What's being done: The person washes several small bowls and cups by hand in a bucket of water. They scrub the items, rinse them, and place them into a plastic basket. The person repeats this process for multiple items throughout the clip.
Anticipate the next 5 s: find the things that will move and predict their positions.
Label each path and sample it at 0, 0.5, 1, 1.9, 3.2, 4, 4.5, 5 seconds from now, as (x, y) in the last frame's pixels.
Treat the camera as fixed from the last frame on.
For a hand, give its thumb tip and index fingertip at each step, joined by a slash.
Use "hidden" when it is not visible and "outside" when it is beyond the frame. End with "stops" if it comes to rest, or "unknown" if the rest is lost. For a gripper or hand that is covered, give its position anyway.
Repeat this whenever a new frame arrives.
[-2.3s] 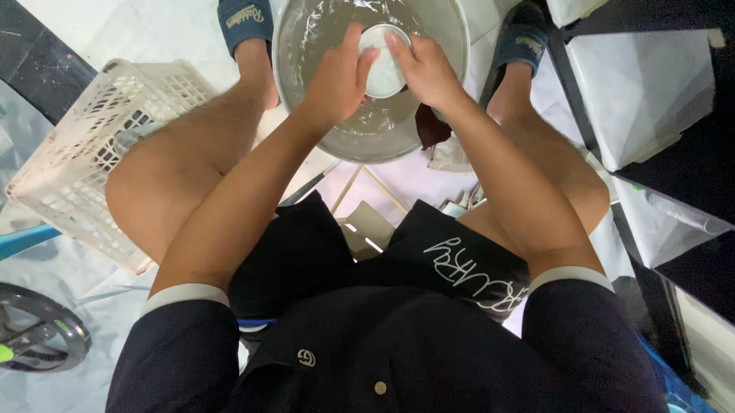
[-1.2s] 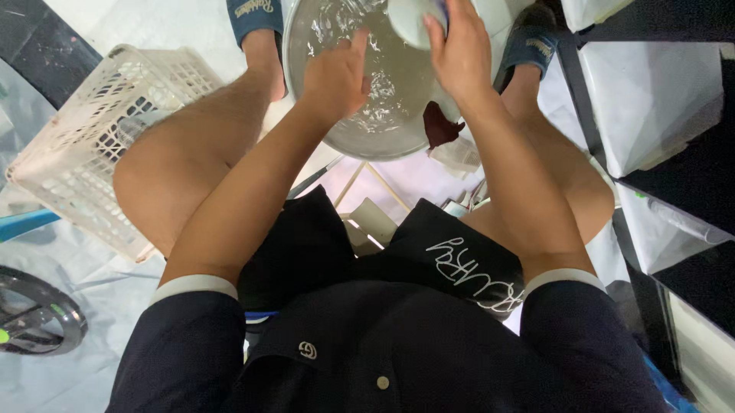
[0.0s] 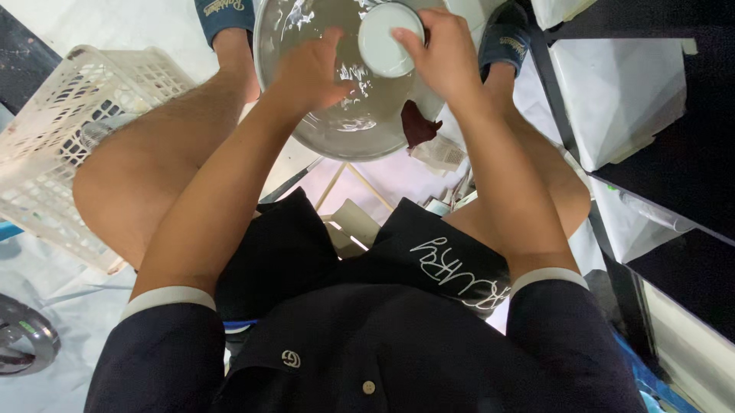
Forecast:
small pale green-white bowl: (390, 40) (385, 25) (103, 43) (225, 149) hidden hidden hidden hidden
small white bowl with blue patterned rim: hidden hidden hidden hidden outside outside outside (547, 247)
left hand: (351, 88)/(340, 38) (355, 27)/(346, 41) (25, 79)/(60, 93) (214, 159)/(226, 165) outside (558, 361)/(620, 347) (540, 343)/(584, 322) (440, 142)/(455, 138)
right hand: (399, 35)/(416, 27) (389, 18)/(389, 17) (344, 97)/(343, 46) (322, 106)/(325, 63) (423, 141)/(448, 101) outside outside (474, 244)/(484, 231)

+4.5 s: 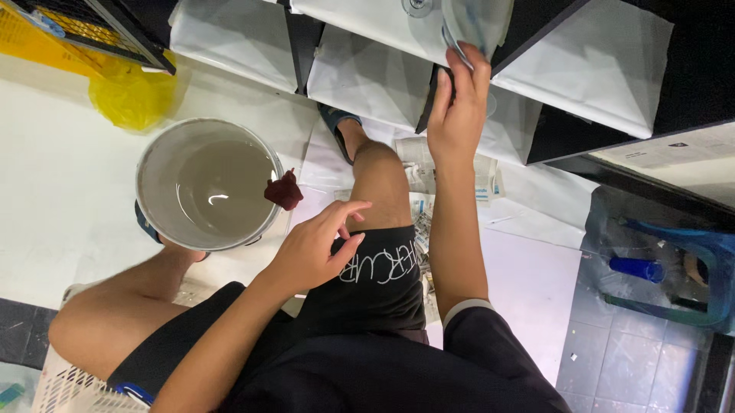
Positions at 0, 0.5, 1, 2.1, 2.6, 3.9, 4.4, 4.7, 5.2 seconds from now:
small white bowl with blue patterned rim: (463, 29) (241, 180) (182, 190) (235, 170) (191, 173) (179, 164) (183, 163) (170, 160) (226, 166)
left hand: (361, 242)/(367, 206) (219, 179)/(240, 171) (201, 182)/(192, 182) (182, 172)/(172, 164) (197, 173)/(180, 167) (204, 164)/(189, 157) (218, 182)/(193, 165) (217, 191)/(200, 174) (223, 193)/(211, 191)
right hand: (442, 75)/(449, 53) (289, 216)/(280, 204) (234, 181)/(233, 160) (257, 166)/(252, 163) (234, 163)/(233, 159) (215, 154)/(219, 157) (219, 160)/(210, 151) (228, 153)/(197, 154) (249, 162)/(250, 153)

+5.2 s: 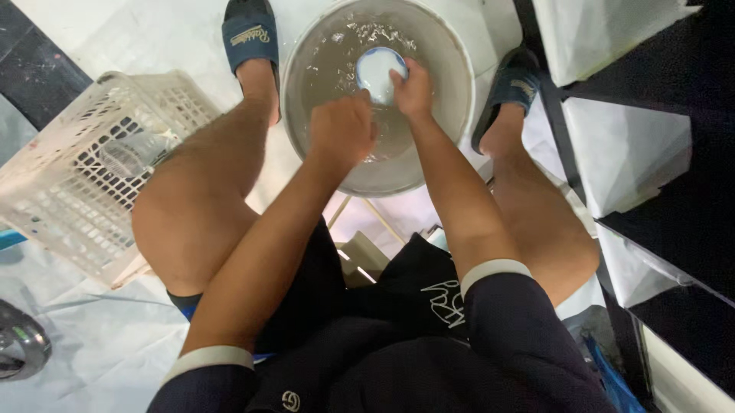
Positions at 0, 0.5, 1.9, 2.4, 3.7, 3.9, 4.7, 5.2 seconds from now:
small white bowl with blue patterned rim: (381, 75) (386, 80) (398, 95) (398, 95) (391, 86) (395, 89) (395, 91) (400, 99)
left hand: (374, 126)/(361, 108) (374, 104)/(359, 99) (385, 102)/(372, 66) (383, 98)/(369, 65) (367, 95)/(363, 68) (369, 87)/(364, 56) (389, 104)/(373, 70) (401, 114)/(385, 74)
right hand: (392, 73)/(399, 63) (397, 81)/(395, 75) (408, 97)/(405, 86) (410, 90)/(405, 82) (399, 86)/(395, 81) (407, 89)/(404, 84) (406, 86)/(404, 72) (408, 84)/(411, 68)

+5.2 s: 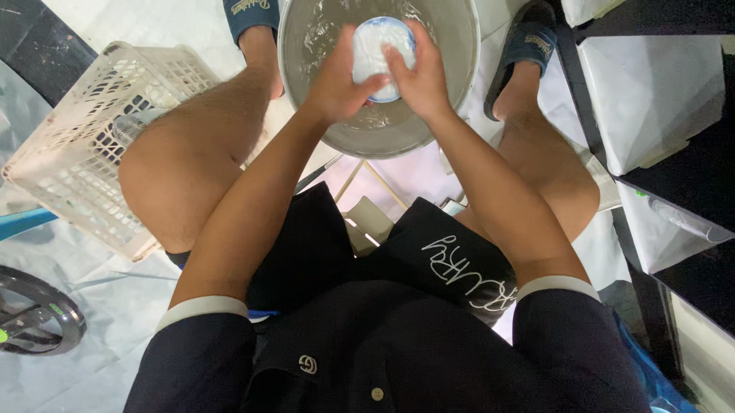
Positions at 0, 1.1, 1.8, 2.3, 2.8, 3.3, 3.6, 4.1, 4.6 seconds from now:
small white bowl with blue patterned rim: (382, 60) (384, 45) (368, 21) (381, 65) (393, 66) (380, 53) (383, 54) (382, 65) (396, 48)
left hand: (384, 74)/(366, 33) (360, 83)/(352, 33) (368, 102)/(369, 95) (355, 57)/(352, 50) (381, 56)/(368, 42) (381, 66)/(366, 27) (371, 55)/(358, 23) (368, 57)/(358, 37) (362, 81)/(355, 26)
right hand: (390, 43)/(393, 26) (410, 47)/(383, 26) (382, 23)/(374, 11) (381, 59)/(380, 49) (405, 60)/(402, 45) (386, 47)/(388, 22) (399, 44)/(396, 22) (398, 50)/(392, 43) (414, 56)/(403, 29)

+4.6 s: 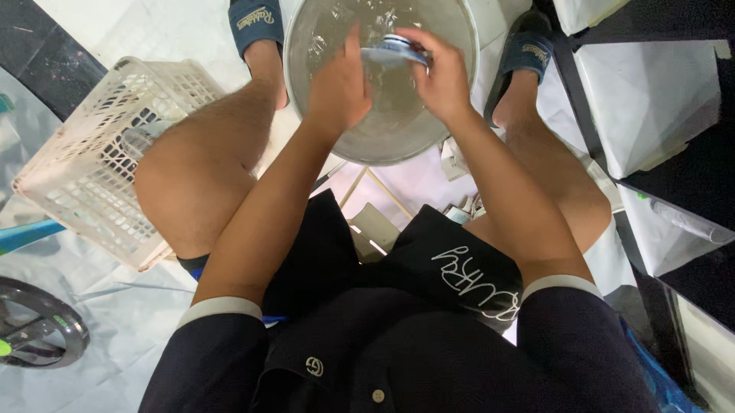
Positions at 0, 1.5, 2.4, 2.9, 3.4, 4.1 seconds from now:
small white bowl with blue patterned rim: (394, 52) (393, 52) (388, 53) (393, 45) (386, 25) (384, 60)
left hand: (361, 85)/(353, 32) (376, 41)/(369, 33) (388, 64)/(370, 34) (380, 82)/(366, 22) (371, 124)/(365, 102) (376, 51)/(366, 37)
right hand: (412, 59)/(401, 32) (414, 44)/(408, 35) (401, 40)/(397, 40) (397, 38)/(395, 22) (403, 33)/(390, 10) (387, 55)/(383, 54)

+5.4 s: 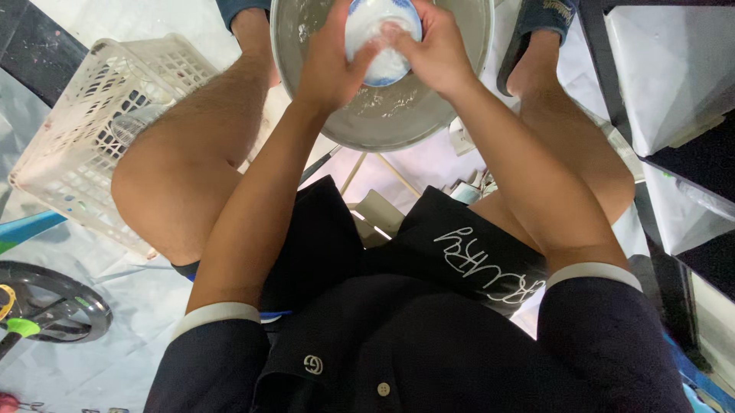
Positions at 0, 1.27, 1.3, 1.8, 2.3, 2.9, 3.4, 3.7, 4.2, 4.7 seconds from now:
small white bowl with blue patterned rim: (382, 40) (401, 38) (397, 30) (354, 23) (73, 123) (176, 141) (177, 145) (174, 162) stops
left hand: (375, 43)/outside (352, 47)/(361, 12) (353, 47)/(361, 12) (331, 17)/(322, 26) (44, 131)/(72, 127) (179, 150)/(190, 150) (177, 154)/(189, 161) (131, 157)/(119, 159) (319, 56)/(320, 25) (415, 97)/(407, 69)
right hand: (387, 30)/(385, 13) (423, 29)/(408, 5) (423, 30)/(408, 7) (391, 67)/(405, 5) (359, 125)/(365, 66) (359, 126)/(374, 73) (366, 128)/(382, 76) (384, 129)/(392, 87) (418, 133)/(420, 104) (558, 43)/outside

